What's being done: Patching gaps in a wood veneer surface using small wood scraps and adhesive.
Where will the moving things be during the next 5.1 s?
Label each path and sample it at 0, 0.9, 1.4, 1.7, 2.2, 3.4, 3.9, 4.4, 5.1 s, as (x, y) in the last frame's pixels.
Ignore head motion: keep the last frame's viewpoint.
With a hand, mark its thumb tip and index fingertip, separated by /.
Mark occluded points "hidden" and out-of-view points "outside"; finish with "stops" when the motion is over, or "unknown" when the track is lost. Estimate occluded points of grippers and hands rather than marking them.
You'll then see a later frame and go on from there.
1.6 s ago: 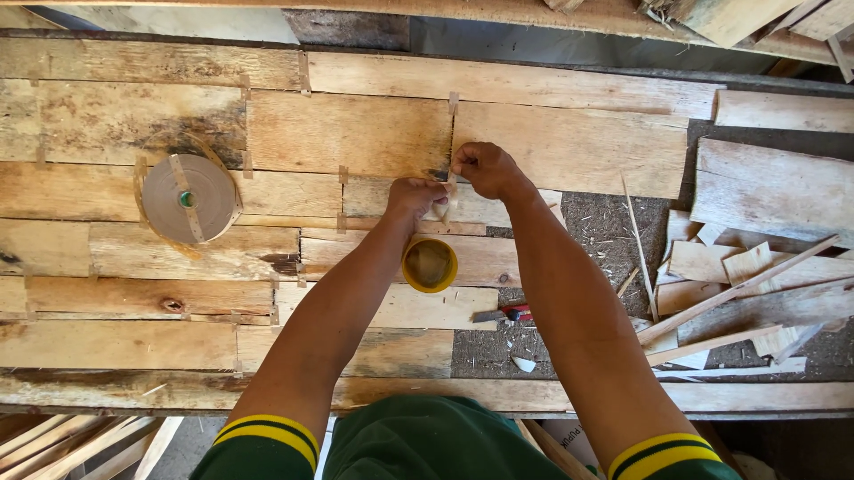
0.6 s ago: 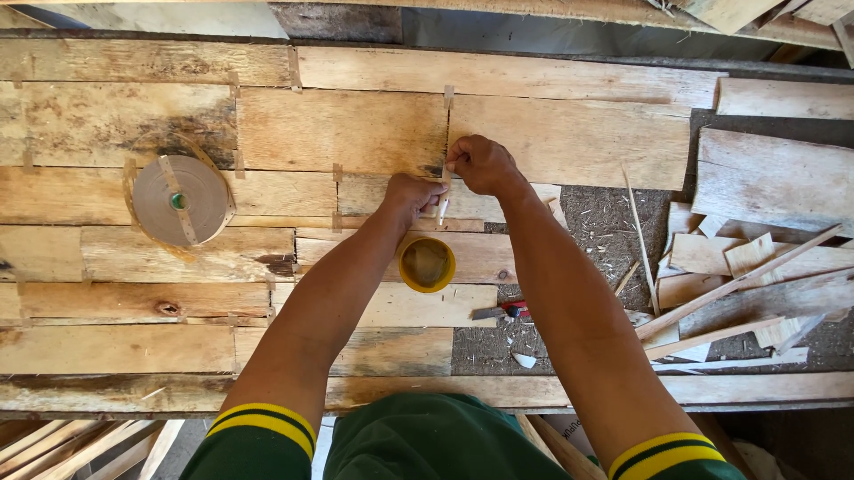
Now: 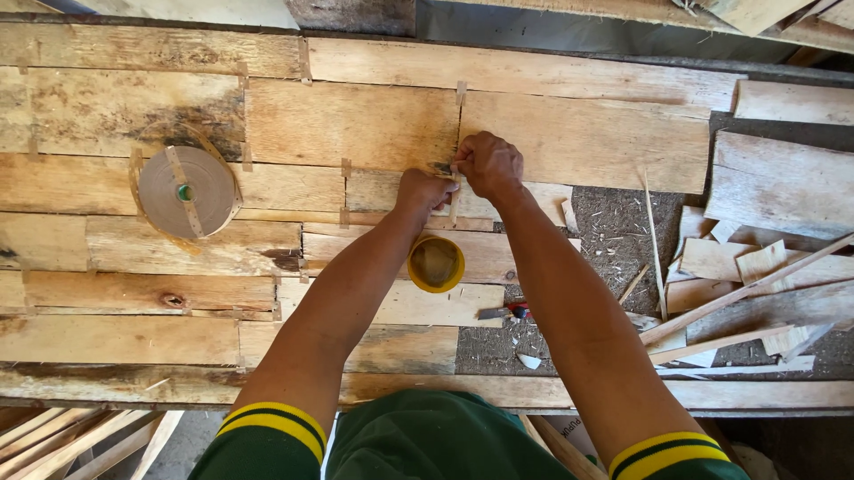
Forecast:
red utility knife: (507, 312) (507, 312) (507, 312) (507, 312) (507, 312) (523, 316) (549, 236) (502, 174) (490, 173)
left hand: (457, 183)/(450, 188) (456, 189)/(450, 192) (444, 167)/(453, 181) (455, 181)/(453, 185) stops
right hand: (451, 168)/(460, 166) (456, 156)/(479, 140) (458, 171)/(477, 136) (458, 179)/(473, 143) (464, 174)/(472, 142) (533, 314)/(540, 304) (563, 237)/(569, 235) (521, 181)/(522, 166) (521, 173)/(513, 165)

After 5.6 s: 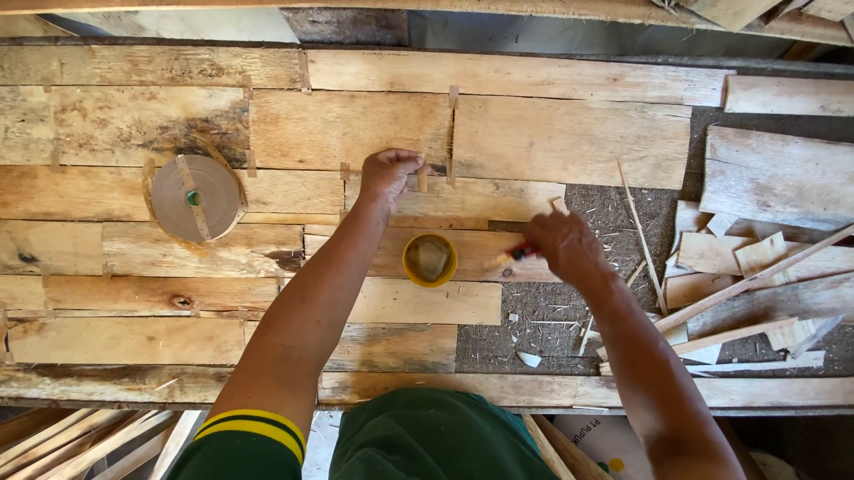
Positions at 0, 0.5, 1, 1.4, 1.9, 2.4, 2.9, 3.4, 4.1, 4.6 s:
red utility knife: (519, 253) (507, 291) stops
short strip of brown paper tape: (423, 175) (419, 173) (432, 164) (446, 146) (447, 148) (447, 153) (445, 151) stops
left hand: (421, 160)/(419, 159) (416, 161)/(414, 158) (431, 159)/(430, 157) (446, 154)/(444, 152) (446, 154)/(444, 151) (449, 151)/(438, 151) (447, 148)/(435, 157) stops
right hand: (534, 240)/(533, 241) (492, 176)/(484, 168) (475, 145)/(459, 129) (451, 139)/(446, 139) (451, 145)/(454, 144) (451, 141)/(453, 140) (448, 136)/(451, 137) (443, 136)/(454, 134) (446, 140)/(467, 114) (437, 140)/(470, 117)

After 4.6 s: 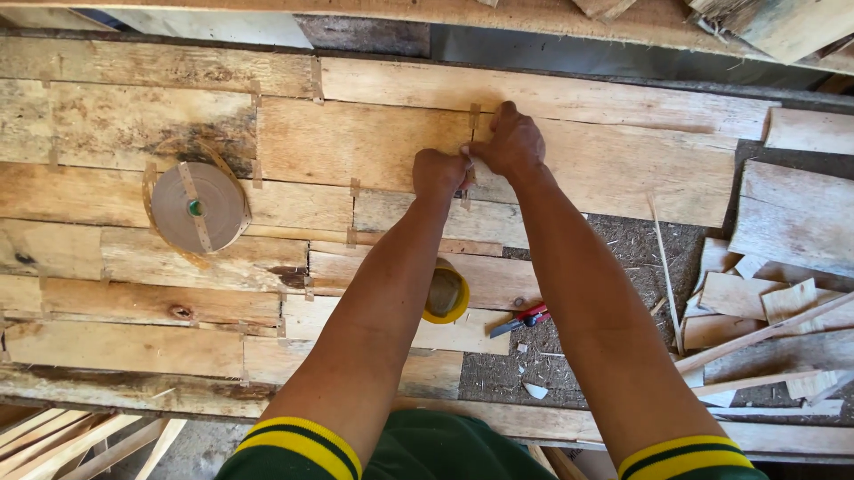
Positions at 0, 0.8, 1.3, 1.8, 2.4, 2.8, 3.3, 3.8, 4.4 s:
left hand: (470, 156)/(461, 174) (468, 158)/(465, 166) (470, 156)/(467, 159) (470, 157)/(464, 162) (454, 142)/(464, 157) (458, 149)/(462, 160) (463, 158)/(466, 164) stops
right hand: (461, 153)/(497, 129) (466, 148)/(496, 124) (464, 150)/(494, 116) (462, 152)/(501, 107) (467, 145)/(501, 117) (496, 164)/(501, 136) (519, 321)/(523, 289) (519, 200)/(509, 188) (488, 148)/(483, 144)

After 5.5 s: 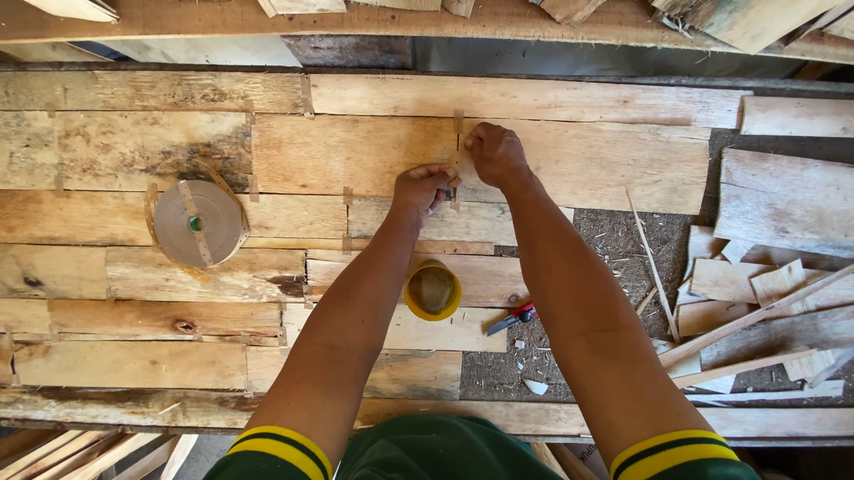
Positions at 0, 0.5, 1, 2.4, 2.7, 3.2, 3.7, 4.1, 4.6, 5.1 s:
yellow plastic cup with sponge: (432, 291) (432, 291) (432, 291) (432, 291) (432, 291) (433, 293) (490, 233) (504, 151) (503, 136) (503, 136)
right hand: (471, 141)/(471, 144) (465, 139)/(469, 144) (454, 151)/(471, 147) (470, 144)/(482, 142) (445, 323)/(456, 238) (420, 308)/(441, 260) (461, 248)/(492, 207) (478, 173)/(515, 140) (510, 216)/(548, 167) (534, 323)/(530, 298)

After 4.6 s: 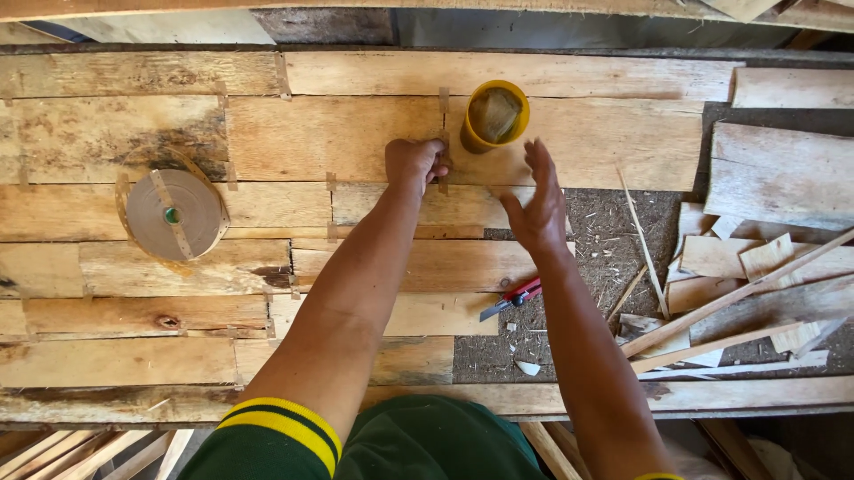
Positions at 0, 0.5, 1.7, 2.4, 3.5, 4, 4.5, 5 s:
red utility knife: (515, 296) (520, 301) (477, 156) (477, 157) (467, 156) stops
left hand: (443, 145)/(440, 153) (428, 134)/(435, 145) (435, 143)/(436, 149) (431, 144)/(433, 147) (432, 145)/(434, 150) (430, 146)/(434, 149) (431, 149)/(433, 154) (424, 144)/(425, 146)
right hand: (501, 194)/(540, 142) (527, 302)/(522, 277) (478, 184)/(483, 154) (477, 185)/(480, 154) (472, 183)/(472, 151) (474, 189)/(475, 155) (471, 186)/(469, 156) (478, 181)/(472, 160)

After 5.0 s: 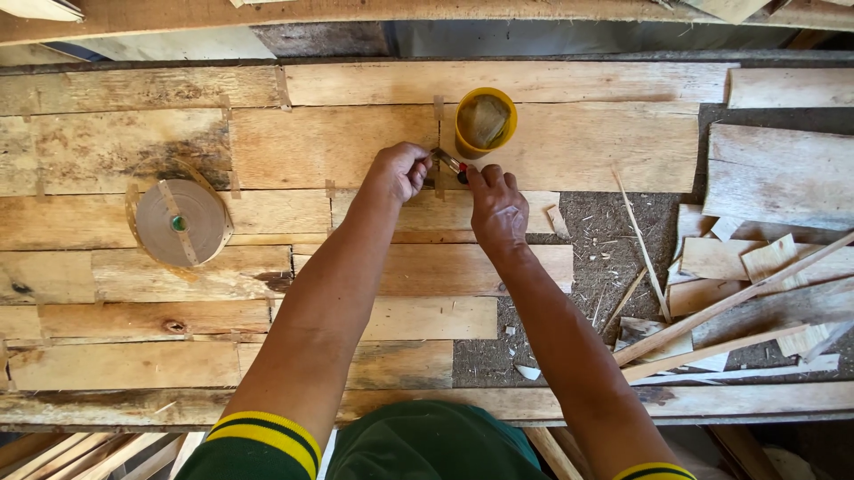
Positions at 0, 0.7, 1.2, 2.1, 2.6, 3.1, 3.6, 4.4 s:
red utility knife: (458, 168) (476, 187) (474, 288) (476, 310) (489, 326) (504, 344) stops
short strip of brown paper tape: (435, 156) (394, 125) (403, 128) (429, 207) (447, 325) (433, 348) (440, 354) (460, 290)
left hand: (425, 153)/(426, 154) (406, 131)/(395, 126) (433, 146)/(397, 112) (432, 218)/(431, 204) (442, 340)/(441, 324) (437, 365)/(439, 347) (435, 363)/(439, 350) (423, 176)/(430, 162)
right hand: (478, 188)/(471, 168) (489, 208)/(488, 185) (490, 298)/(484, 278) (482, 316)/(482, 308) (457, 335)/(464, 303) (443, 357)/(446, 338) (450, 359)/(454, 356) (468, 297)/(472, 296)

